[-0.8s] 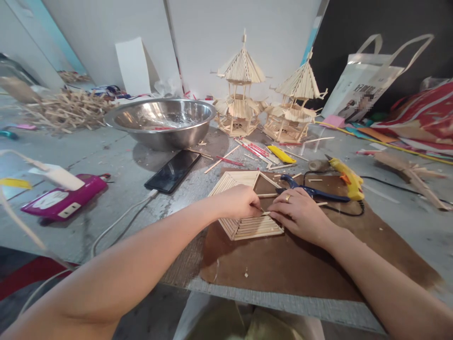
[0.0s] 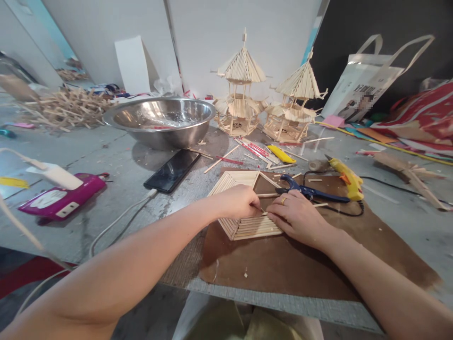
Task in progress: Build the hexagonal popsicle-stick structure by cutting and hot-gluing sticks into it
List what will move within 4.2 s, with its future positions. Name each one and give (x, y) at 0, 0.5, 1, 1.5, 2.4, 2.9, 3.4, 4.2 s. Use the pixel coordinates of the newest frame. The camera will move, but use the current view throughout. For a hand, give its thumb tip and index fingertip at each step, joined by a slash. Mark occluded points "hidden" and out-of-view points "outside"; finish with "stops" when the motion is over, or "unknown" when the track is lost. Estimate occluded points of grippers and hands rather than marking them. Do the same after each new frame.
blue pipe cutter: (306, 191) (306, 191) (306, 191) (306, 191) (333, 170) (326, 176) (333, 181) (292, 190)
long wooden stick: (293, 209) (296, 208) (302, 204) (284, 164) (269, 136) (279, 144) (298, 145) (322, 152)
left hand: (259, 215)/(260, 218) (261, 212)/(260, 216) (269, 204)/(265, 207) (257, 178)/(254, 187) (250, 164)/(254, 171) (261, 172)/(262, 182) (273, 179)/(274, 189) (274, 183)/(273, 193)
right hand: (270, 214)/(267, 216) (271, 213)/(269, 215) (277, 206)/(274, 206) (317, 182)/(317, 186) (316, 189)/(328, 184) (321, 201)/(305, 182) (309, 210)/(295, 189) (297, 206)/(291, 183)

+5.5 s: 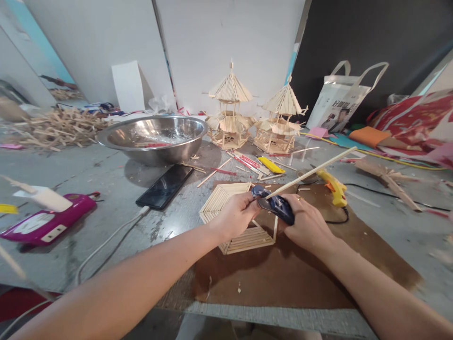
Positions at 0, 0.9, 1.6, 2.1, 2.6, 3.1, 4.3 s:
left hand: (266, 202)/(257, 216) (266, 205)/(268, 215) (266, 208)/(253, 218) (265, 207)/(255, 218) (269, 208)/(258, 219) (268, 205)/(262, 217) (266, 211)/(261, 222)

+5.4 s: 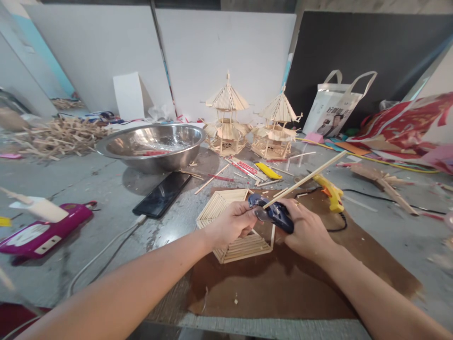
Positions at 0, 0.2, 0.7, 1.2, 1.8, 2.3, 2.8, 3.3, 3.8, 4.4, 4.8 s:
blue pipe cutter: (276, 214) (276, 213) (282, 204) (278, 209) (278, 212) (277, 213) (275, 213) (274, 211) (275, 213) stops
long wooden stick: (302, 182) (299, 181) (279, 175) (301, 180) (304, 184) (306, 185) (301, 180) (300, 182) (303, 184) stops
left hand: (262, 215)/(254, 223) (262, 212)/(255, 221) (250, 198)/(251, 211) (266, 211)/(264, 220) (267, 212)/(265, 222) (267, 210)/(269, 221) (265, 212)/(268, 218) (263, 211)/(266, 219) (261, 214)/(260, 224) (262, 213)/(261, 222) (265, 215)/(264, 225)
right hand: (282, 227)/(275, 206) (283, 226)/(275, 204) (289, 216)/(285, 196) (287, 223)/(279, 202) (286, 225)/(278, 203) (284, 226)/(275, 207) (283, 228)/(277, 214) (285, 227)/(274, 204) stops

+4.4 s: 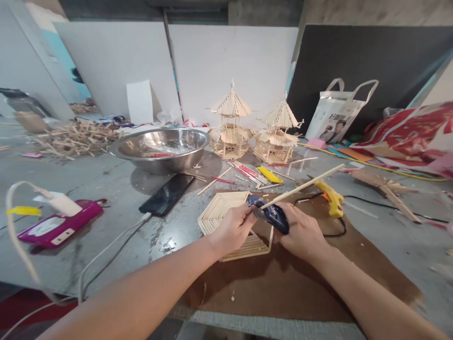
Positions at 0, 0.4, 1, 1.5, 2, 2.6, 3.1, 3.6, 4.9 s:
blue pipe cutter: (273, 215) (274, 217) (275, 218) (274, 219) (274, 217) (275, 220) (275, 221) (273, 214) (291, 210)
long wooden stick: (299, 188) (300, 187) (299, 186) (299, 186) (299, 186) (306, 189) (305, 190) (296, 184) (284, 196)
left hand: (260, 214)/(260, 222) (262, 216)/(262, 225) (262, 217)/(255, 231) (261, 219)/(248, 232) (261, 213)/(263, 220) (262, 219)/(248, 233) (261, 221)/(251, 234) (262, 213)/(262, 223) (255, 210)/(252, 219)
right hand: (280, 228)/(273, 208) (280, 229)/(272, 206) (279, 230)/(273, 209) (280, 233)/(272, 212) (279, 229)/(274, 211) (279, 232)/(273, 213) (279, 235)/(273, 216) (281, 228)/(272, 207) (281, 214)/(281, 209)

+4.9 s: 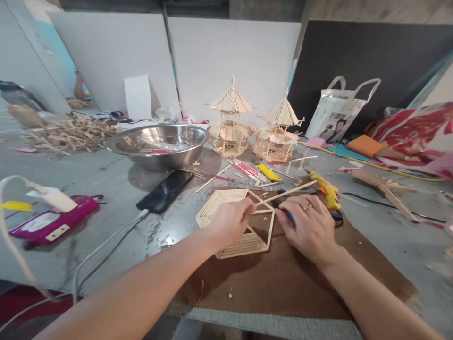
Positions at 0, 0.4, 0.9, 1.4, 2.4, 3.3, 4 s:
blue pipe cutter: (290, 209) (301, 207) stops
long wooden stick: (283, 195) (300, 210) (300, 218) (300, 219) (274, 182) (270, 189) (270, 188)
short wooden stick piece: hidden hidden hidden hidden (243, 211) (247, 226) (248, 228)
left hand: (254, 208)/(251, 217) (260, 218)/(257, 223) (254, 221)/(255, 226) (260, 222)/(252, 232) (256, 218)/(252, 220) (253, 231)/(250, 232) (252, 232)/(252, 234)
right hand: (281, 212)/(280, 207) (272, 216)/(271, 213) (272, 220)/(277, 223) (270, 221)/(278, 227) (285, 205)/(278, 192) (273, 220)/(268, 214) (273, 220)/(267, 214)

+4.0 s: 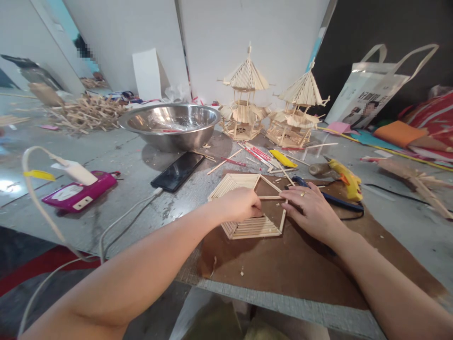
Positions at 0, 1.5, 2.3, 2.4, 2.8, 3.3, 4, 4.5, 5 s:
blue pipe cutter: (319, 194) (319, 194) (319, 194) (319, 194) (319, 194) (310, 206) (310, 203) (315, 188) (321, 180)
short wooden stick piece: (258, 211) (257, 211) (256, 211) (256, 211) (257, 211) (256, 210) (263, 190) (258, 182) (265, 184)
left hand: (263, 215)/(262, 217) (254, 216)/(261, 218) (256, 216)/(262, 217) (256, 216)/(262, 217) (256, 216)/(262, 217) (257, 216)/(261, 217) (265, 197)/(267, 192) (262, 184)/(255, 184) (269, 192)/(264, 192)
right hand: (285, 205)/(279, 198) (286, 205)/(280, 198) (286, 205)/(280, 198) (286, 205)/(281, 198) (288, 204)/(282, 197) (298, 196)/(292, 189) (299, 201)/(314, 203) (312, 192)/(317, 196) (320, 198)/(308, 195)

